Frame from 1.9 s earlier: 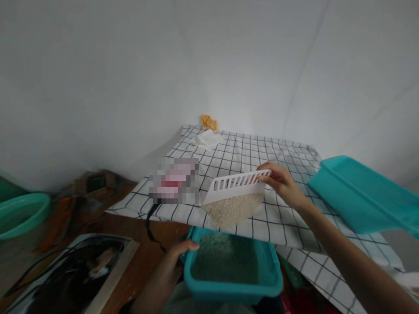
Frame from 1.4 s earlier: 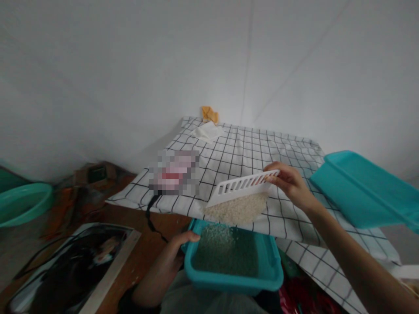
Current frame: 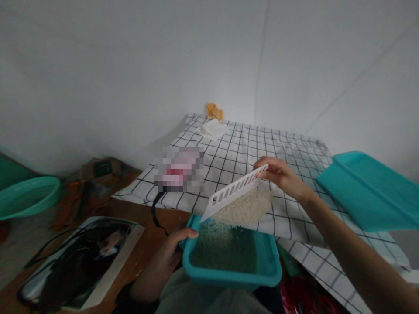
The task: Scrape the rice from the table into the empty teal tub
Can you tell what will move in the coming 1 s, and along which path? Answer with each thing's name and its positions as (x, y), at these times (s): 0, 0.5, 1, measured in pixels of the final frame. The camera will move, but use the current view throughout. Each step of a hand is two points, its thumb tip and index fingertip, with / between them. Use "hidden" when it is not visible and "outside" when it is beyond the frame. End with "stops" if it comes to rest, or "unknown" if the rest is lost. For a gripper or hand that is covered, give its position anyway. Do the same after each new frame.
white slotted plastic scraper: (234, 193) (240, 192) (279, 170)
teal plastic tub: (231, 255) (235, 257) (240, 257)
left hand: (197, 233)/(202, 232) (199, 232)/(206, 235) (207, 244)/(206, 238)
right hand: (256, 174)/(255, 175) (264, 175)/(263, 174) (300, 174)/(299, 171)

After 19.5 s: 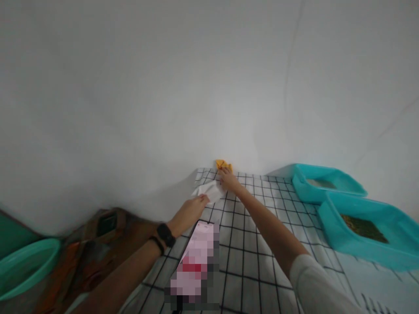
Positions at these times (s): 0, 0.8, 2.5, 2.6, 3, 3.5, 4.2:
white tissue: (210, 191) (211, 190) (222, 176) stops
yellow cloth: (224, 166) (222, 172) (258, 221) (255, 215) (231, 202) (255, 200) (289, 221)
smartphone with pink screen: (194, 260) (194, 260) (194, 260) (194, 260) (199, 258) (171, 270) (172, 256)
left hand: (209, 208)/(211, 201) (211, 208)/(212, 202) (224, 187)/(224, 178) (222, 199)/(222, 185) (198, 291)/(188, 247) (167, 287)/(157, 248) (171, 273)/(160, 235)
right hand: (216, 179)/(217, 171) (221, 181)/(222, 176) (261, 235)/(252, 229) (259, 223)/(251, 219) (235, 212)/(229, 209) (252, 208)/(249, 206) (289, 225)/(282, 221)

